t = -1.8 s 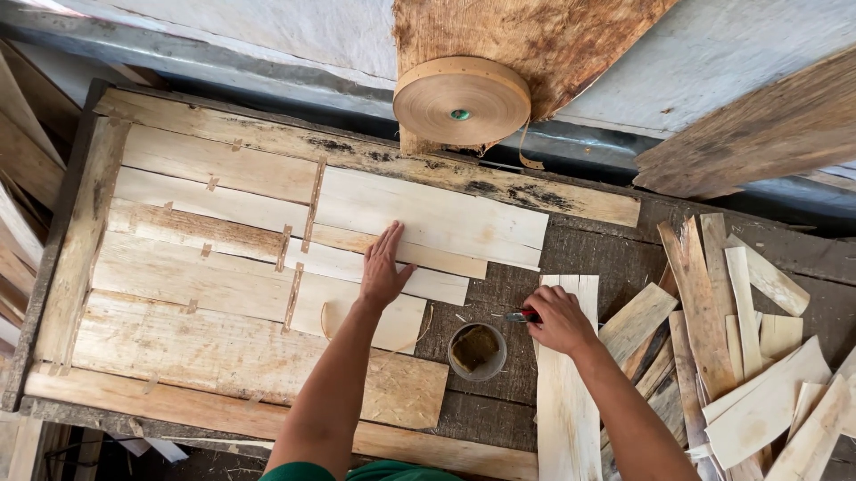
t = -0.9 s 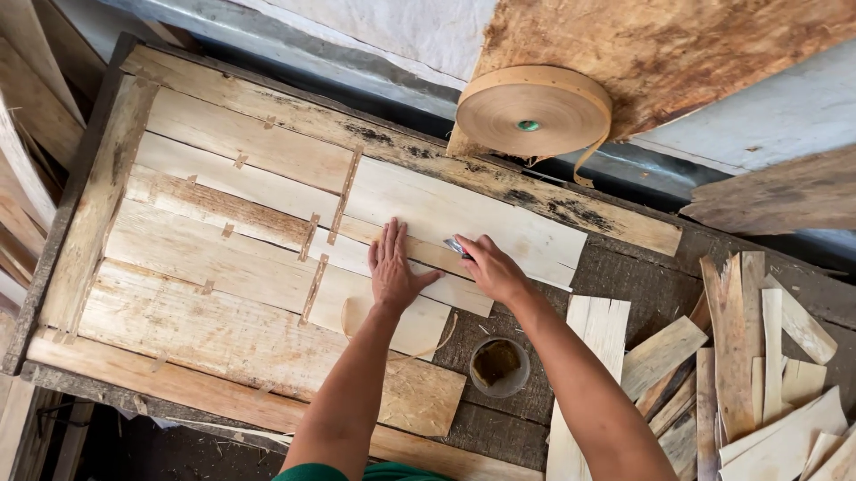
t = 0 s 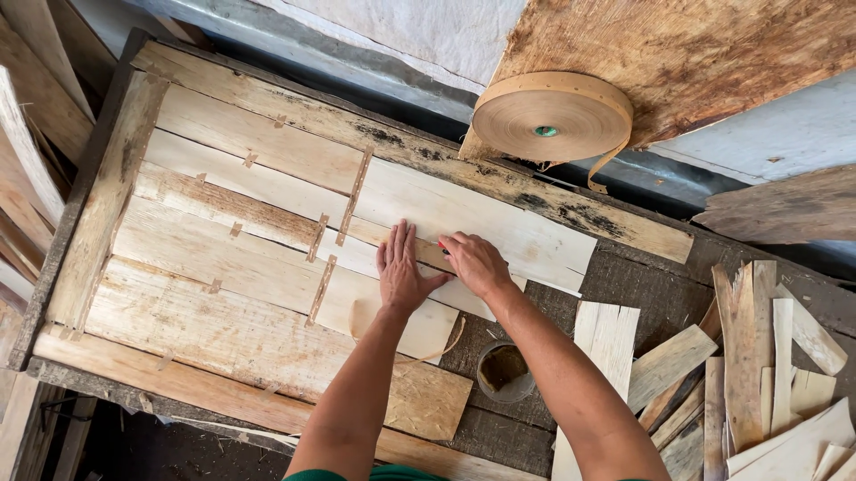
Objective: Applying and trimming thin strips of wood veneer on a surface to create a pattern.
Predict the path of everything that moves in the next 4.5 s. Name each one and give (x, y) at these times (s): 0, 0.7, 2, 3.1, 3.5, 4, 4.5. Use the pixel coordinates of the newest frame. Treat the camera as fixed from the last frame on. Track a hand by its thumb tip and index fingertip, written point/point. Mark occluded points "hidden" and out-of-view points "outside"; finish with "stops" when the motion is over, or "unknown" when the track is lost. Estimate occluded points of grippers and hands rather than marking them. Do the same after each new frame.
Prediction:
red utility knife: (449, 251) (450, 252) (483, 260) (470, 255) stops
left hand: (450, 278)/(409, 225) (451, 278)/(410, 224) (450, 279)/(410, 226) (450, 278)/(426, 242) stops
right hand: (447, 257)/(442, 238) (450, 257)/(444, 238) (479, 262)/(471, 251) (465, 262)/(458, 242) (461, 261)/(454, 241) (465, 258)/(458, 244) (469, 259)/(461, 245)

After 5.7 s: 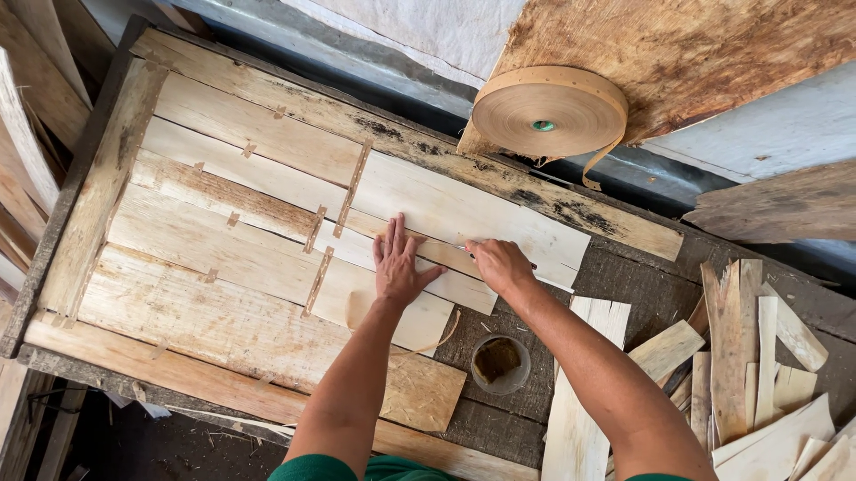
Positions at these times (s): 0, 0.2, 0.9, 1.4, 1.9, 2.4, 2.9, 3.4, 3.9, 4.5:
red utility knife: (475, 253) (478, 254) (482, 255) (481, 256) (487, 258) (487, 259) (484, 258) (487, 257) (493, 261) (509, 266)
right hand: (479, 258)/(471, 247) (481, 256)/(472, 248) (496, 262)/(475, 247) (478, 263)/(471, 243) (483, 264)/(478, 244) (482, 265)/(477, 244) (482, 263)/(478, 244) (487, 262)/(484, 252) (491, 268)/(487, 252) (519, 275)/(496, 256)

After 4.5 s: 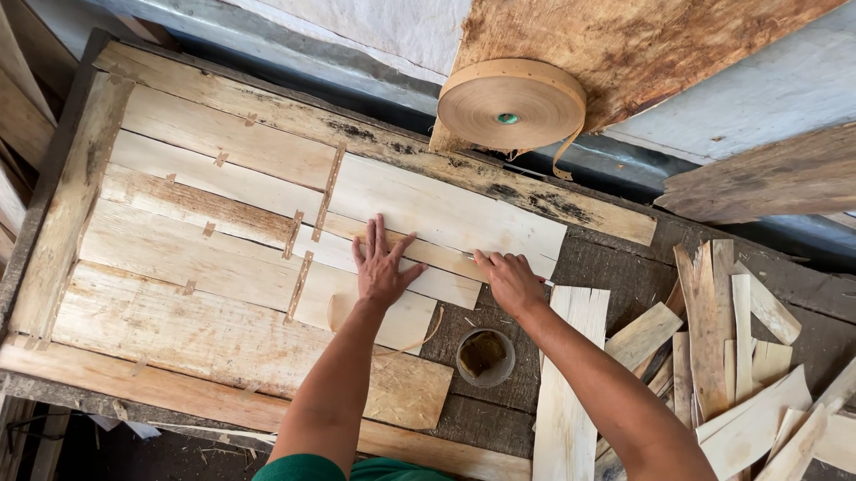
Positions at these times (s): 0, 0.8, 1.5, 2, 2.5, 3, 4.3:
red utility knife: (492, 262) (467, 294) (467, 294) (467, 294) (467, 294) (467, 294) (488, 256)
thin pale veneer sliver: hidden hidden (550, 282) (510, 269) (484, 276) (479, 288) (463, 266)
right hand: (503, 270)/(480, 252) (478, 268)/(482, 253) (481, 262)/(483, 256) (477, 258)/(480, 261) (472, 272)/(475, 276) (468, 279)/(472, 283) (497, 268)/(489, 254)

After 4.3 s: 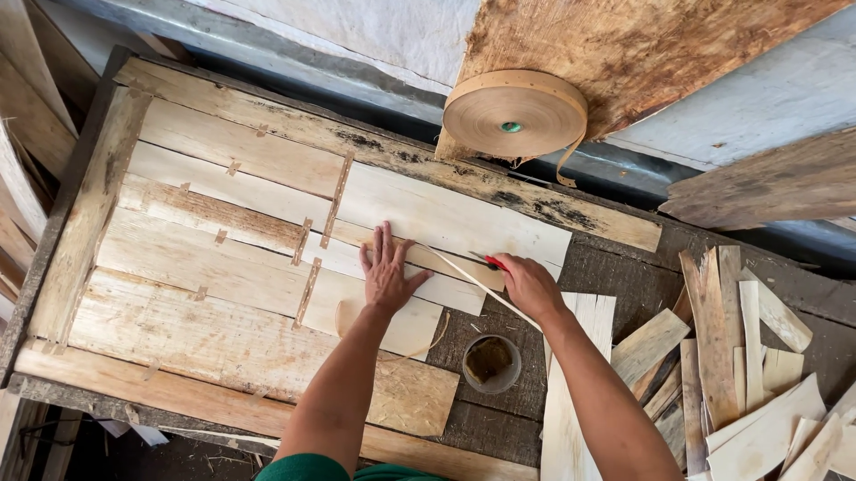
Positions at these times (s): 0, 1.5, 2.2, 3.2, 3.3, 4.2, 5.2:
red utility knife: (495, 263) (453, 240) (465, 267) (448, 247) stops
thin pale veneer sliver: (490, 290) (490, 290) (489, 273) hidden hidden (527, 284) (527, 284)
right hand: (504, 275)/(496, 262) (475, 241)/(448, 232) (469, 278)/(474, 269) (466, 249)/(438, 234) stops

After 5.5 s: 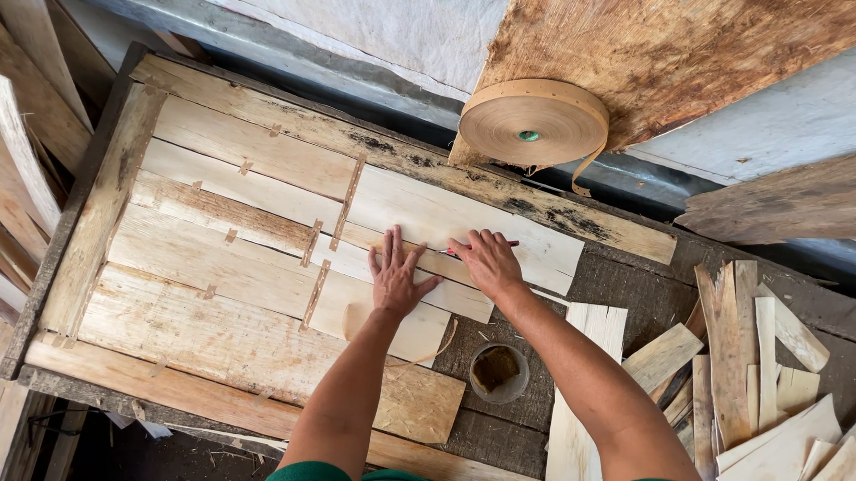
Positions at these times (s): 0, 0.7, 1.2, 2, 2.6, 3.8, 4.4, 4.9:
right hand: (475, 254)/(452, 240) (480, 260)/(456, 243) (469, 277)/(472, 268) (472, 270)/(475, 260) (462, 260)/(467, 246) (468, 250)/(458, 245) stops

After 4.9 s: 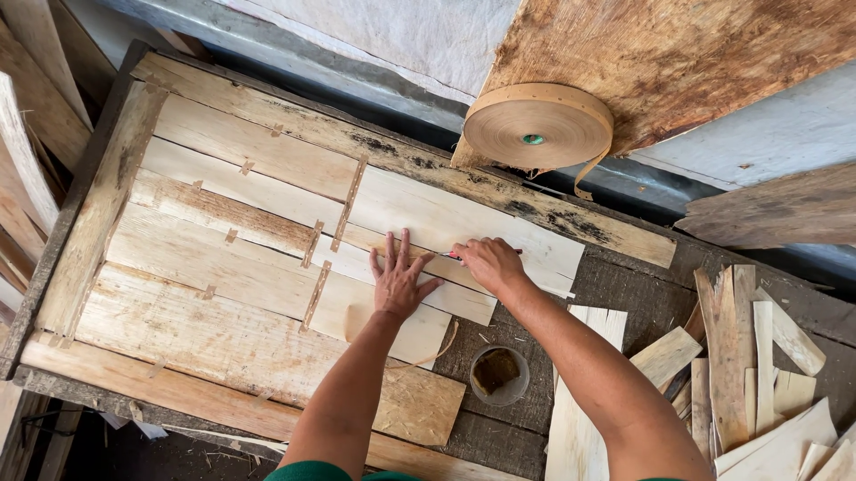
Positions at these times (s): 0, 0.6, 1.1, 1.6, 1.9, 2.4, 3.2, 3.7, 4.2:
red utility knife: (457, 254) (459, 257) (462, 260) (464, 269) (468, 274) (547, 213) (504, 295) stops
thin pale veneer sliver: (556, 290) (556, 290) (556, 290) (539, 291) (554, 300) (595, 203) hidden hidden hidden
left hand: (443, 282)/(432, 255) (443, 282)/(431, 256) (441, 282)/(430, 255) (442, 281)/(419, 246) (441, 280)/(418, 243) (442, 280)/(418, 244) (441, 279)/(422, 238) stops
right hand: (473, 255)/(461, 253) (472, 257)/(461, 251) (469, 264)/(461, 254) (472, 275)/(475, 267) (474, 282)/(477, 271) (548, 216)/(559, 212) (492, 302)/(503, 281) (501, 304)/(503, 280) (492, 301)/(507, 280)

